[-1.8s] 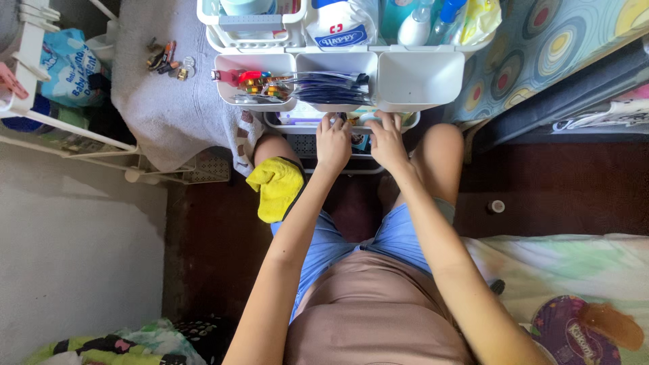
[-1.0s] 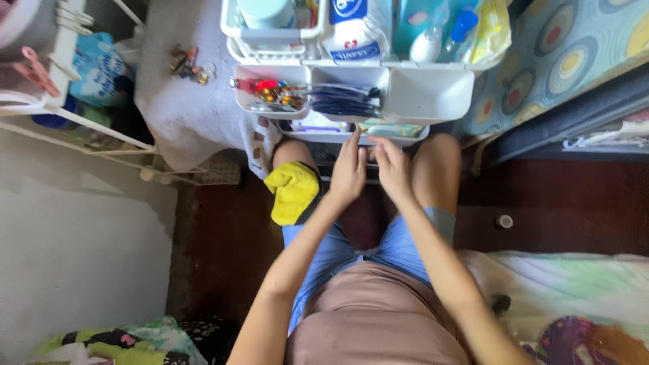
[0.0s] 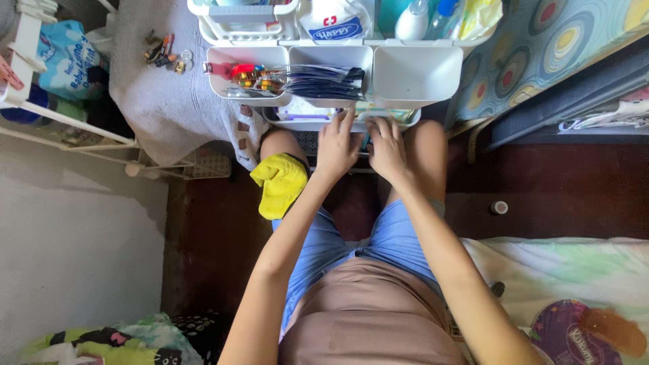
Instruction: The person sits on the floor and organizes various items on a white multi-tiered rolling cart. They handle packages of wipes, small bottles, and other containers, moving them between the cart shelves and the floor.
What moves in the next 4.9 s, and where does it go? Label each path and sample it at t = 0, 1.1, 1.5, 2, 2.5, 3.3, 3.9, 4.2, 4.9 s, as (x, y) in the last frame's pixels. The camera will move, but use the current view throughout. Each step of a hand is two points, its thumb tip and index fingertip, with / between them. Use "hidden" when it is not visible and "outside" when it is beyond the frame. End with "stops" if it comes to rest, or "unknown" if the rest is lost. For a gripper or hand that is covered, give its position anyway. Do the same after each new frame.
light blue wipes pack: hidden hidden hidden (356, 146) (350, 163) (353, 176) (377, 197) (409, 191) hidden
light blue wipes pack: hidden hidden hidden hidden hidden (405, 163) (416, 206) (428, 207) (432, 249)
left hand: (361, 138)/(350, 109) (350, 126)/(348, 120) (346, 129)/(341, 123) (330, 140)/(330, 128) (328, 148)/(346, 146) (322, 159)/(344, 154) (376, 183)/(368, 178) (396, 177)/(397, 175) (427, 230)/(417, 192)
right hand: (371, 146)/(367, 121) (391, 76)/(399, 62) (400, 73)/(408, 61) (383, 164)/(395, 137) (390, 69)/(392, 66) (422, 193)/(434, 164) (433, 217)/(446, 179) (443, 207)/(454, 176) (440, 249)/(460, 220)

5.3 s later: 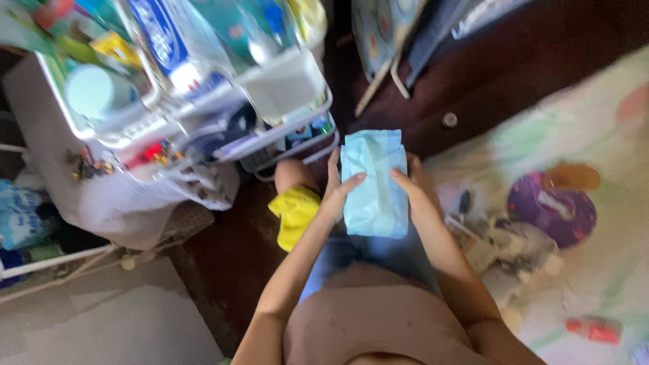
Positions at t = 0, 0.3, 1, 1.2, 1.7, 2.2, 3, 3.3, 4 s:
light blue wipes pack: (375, 184) (407, 201) (487, 209) (496, 207) (482, 221) (434, 191) (414, 172) (408, 177) (370, 88)
left hand: (362, 175)/(340, 150) (381, 172)/(391, 169) (450, 186)/(441, 167) (457, 171)/(449, 164) (473, 207)/(454, 160) (417, 210)/(399, 182) (415, 187)/(379, 140) (410, 188)/(372, 146) (361, 142)/(363, 123)
right hand: (392, 172)/(394, 154) (416, 180)/(433, 159) (502, 196)/(518, 187) (502, 192)/(517, 179) (476, 181)/(479, 167) (438, 126)/(434, 132) (417, 140)/(415, 121) (404, 181)/(400, 149) (364, 74)/(369, 48)

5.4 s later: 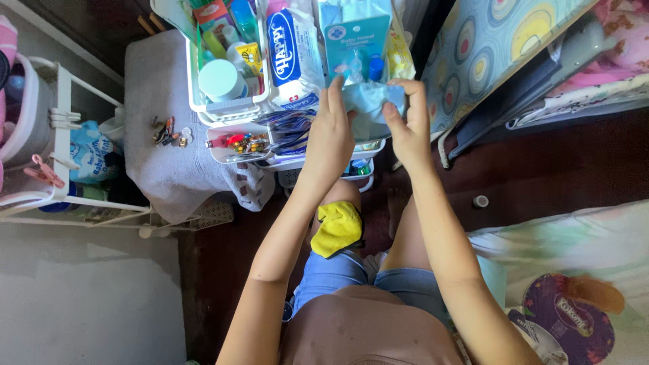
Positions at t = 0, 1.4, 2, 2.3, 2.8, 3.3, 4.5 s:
light blue wipes pack: (492, 279) (492, 279) (454, 255) (466, 267) (473, 255) (480, 259) (445, 234)
light blue wipes pack: (371, 106) (336, 109) stops
left hand: (351, 113)/(338, 72) (372, 197)/(376, 188) (432, 236)/(439, 212) (451, 253)/(439, 218) (417, 218)/(428, 209) (455, 259)/(449, 227) (419, 237)/(410, 218)
right hand: (383, 103)/(391, 84) (388, 199)/(385, 191) (428, 248)/(475, 231) (453, 252)/(499, 243) (468, 263)/(487, 242) (479, 270)/(485, 255) (456, 319)/(487, 304)

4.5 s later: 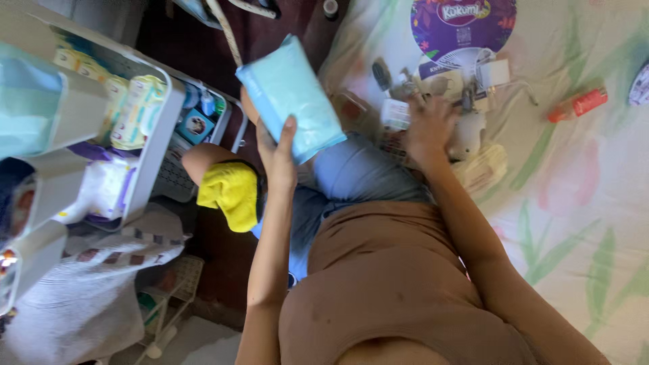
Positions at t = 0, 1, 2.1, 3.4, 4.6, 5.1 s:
light blue wipes pack: (291, 99) (379, 88) (235, 181) stops
clear bottle with white cap: hidden hidden (390, 104) outside outside outside
left hand: (290, 119)/(276, 106) (378, 110)/(335, 96) (381, 138)/(362, 103) outside outside outside
right hand: (406, 135)/(417, 98) (406, 136)/(404, 126) (387, 105)/(394, 59) unknown

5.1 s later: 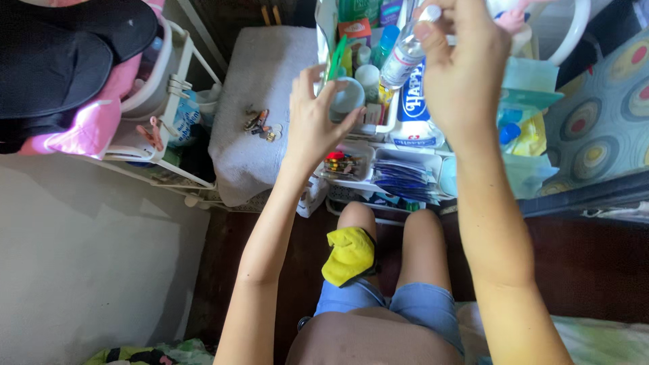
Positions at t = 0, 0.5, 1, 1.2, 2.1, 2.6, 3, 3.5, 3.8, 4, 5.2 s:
clear bottle with white cap: (406, 53) (519, 101) (515, 136) (484, 143) (479, 133) (418, 160) (465, 154) (406, 171) (405, 173) (396, 175) hidden
bunch of dark blue sachets: (406, 178) (406, 178) (406, 178) (406, 178) (406, 178) (406, 178) (420, 144) (425, 145) (428, 149) (432, 153) (506, 165)
round jar with mint lid: (345, 97) (366, 101) stops
left hand: (359, 110)/(343, 84) (445, 126)/(451, 110) (449, 175)/(463, 163) (449, 178)/(453, 162) (392, 209)/(410, 185) (394, 206)/(383, 179) (400, 163)/(397, 141) (395, 157)/(393, 135) (394, 158)/(393, 137) (394, 159)/(395, 140) (398, 181)/(401, 175)
right hand: (421, 28)/(430, 11) (537, 72)/(551, 63) (507, 121)/(519, 103) (479, 134)/(484, 120) (479, 127)/(488, 116) (422, 156)/(426, 141) (484, 142)/(490, 136) (413, 171)/(414, 158) (409, 175)/(413, 161) (398, 184)/(399, 171) (503, 196)/(504, 181)

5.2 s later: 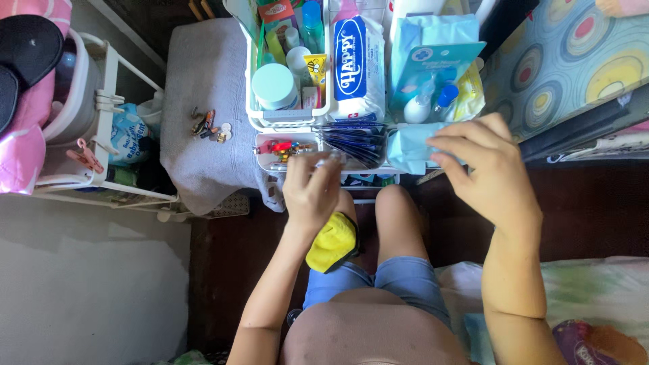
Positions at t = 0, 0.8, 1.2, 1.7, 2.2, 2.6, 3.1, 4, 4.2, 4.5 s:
small amber bottle: hidden hidden hidden hidden hidden (332, 37) (331, 37) (370, 155) (368, 152) (365, 157)
bunch of dark blue sachets: (355, 140) (355, 140) (355, 140) (355, 140) (355, 140) (355, 140) (355, 140) (387, 127) (386, 122) (376, 130)
small yellow tube: (316, 69) (316, 69) (316, 69) (333, 34) (349, 0) hidden hidden (324, 74) stops
left hand: (338, 160)/(338, 155) (374, 167)/(388, 156) (310, 114)/(313, 97) (333, 42)/(321, 39) (319, 39)/(326, 33) outside (310, 9)/outside (376, 128)/(381, 108) (378, 134)/(376, 111) (373, 147)/(373, 119)
right hand: (434, 156)/(431, 141) (442, 141)/(439, 121) (371, 89)/(341, 72) (349, 33)/(337, 28) outside (347, 25)/(327, 15) (353, 39)/outside (388, 159)/(375, 145) (384, 163)/(372, 148) (384, 164)/(373, 151)

